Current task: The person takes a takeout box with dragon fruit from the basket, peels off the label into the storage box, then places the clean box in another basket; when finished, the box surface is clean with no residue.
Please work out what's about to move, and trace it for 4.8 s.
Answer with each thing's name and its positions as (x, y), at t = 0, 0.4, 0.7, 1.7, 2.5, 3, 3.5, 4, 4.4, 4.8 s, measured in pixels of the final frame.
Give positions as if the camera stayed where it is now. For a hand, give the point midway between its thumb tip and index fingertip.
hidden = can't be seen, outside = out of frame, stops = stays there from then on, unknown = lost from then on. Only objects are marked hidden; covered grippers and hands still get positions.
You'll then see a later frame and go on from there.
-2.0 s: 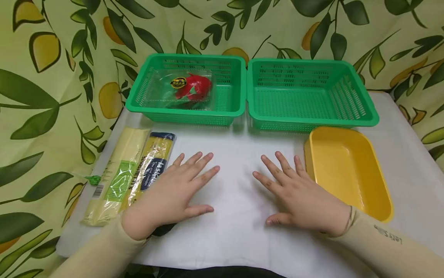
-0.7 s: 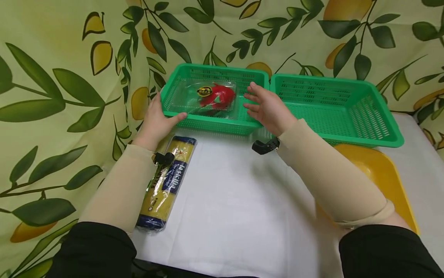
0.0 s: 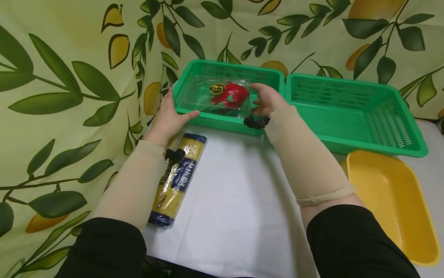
clear plastic box with dragon fruit: (216, 96) (217, 95) (217, 95) (218, 91) (222, 82) (231, 80) (241, 117) (251, 164) (260, 187) (265, 194)
round black and gold label sticker: (217, 90) (217, 89) (217, 89) (218, 84) (223, 70) (234, 68) (245, 107) (254, 156) (263, 179) (268, 185)
right hand: (257, 86) (250, 91) (247, 93) (247, 89) (253, 79) (270, 81) (282, 119) (294, 167) (305, 196) (309, 201)

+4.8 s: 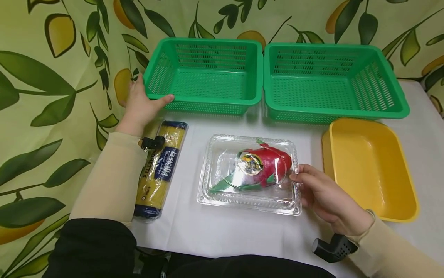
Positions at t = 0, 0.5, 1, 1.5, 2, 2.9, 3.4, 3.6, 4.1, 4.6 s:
left hand: (155, 80) (150, 78) (188, 126) (220, 179) (221, 180) (222, 183) (223, 184) unknown
right hand: (293, 176) (294, 175) (295, 174) (296, 174) (299, 160) (269, 172) stops

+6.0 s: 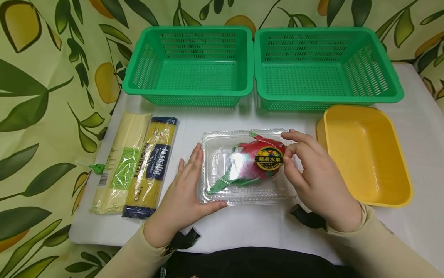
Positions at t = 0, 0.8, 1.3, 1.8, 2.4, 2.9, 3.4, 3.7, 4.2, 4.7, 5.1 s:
round black and gold label sticker: (268, 159) (375, 129) (382, 134) (355, 143) (339, 155) stops
right hand: (292, 160) (398, 135) (402, 138) (380, 141) (359, 156) unknown

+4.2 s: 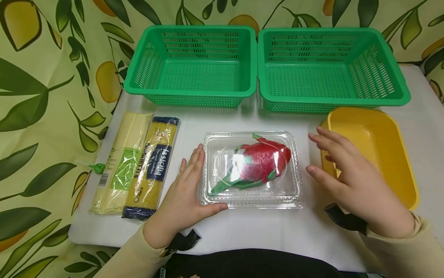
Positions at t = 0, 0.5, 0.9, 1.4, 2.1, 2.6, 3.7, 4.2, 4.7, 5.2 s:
clear plastic box with dragon fruit: (251, 169) (251, 169) (252, 169) (251, 170) (258, 156) (280, 128) (326, 70) (332, 56) (333, 48) (341, 46)
left hand: (217, 180) (217, 180) (218, 180) (218, 181) (222, 167) (238, 137) (282, 68) (296, 44) (305, 31) (316, 29)
right hand: (312, 154) (289, 170) (287, 171) (287, 172) (301, 160) (330, 132) (382, 61) (387, 40) (381, 29) (381, 26)

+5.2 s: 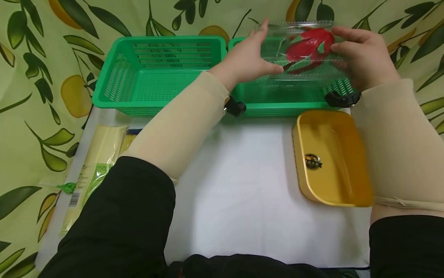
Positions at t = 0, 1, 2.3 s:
clear plastic box with dragon fruit: (302, 54) (295, 67) (292, 76)
left hand: (278, 39) (277, 52) (273, 59)
right hand: (336, 35) (323, 50) (318, 62)

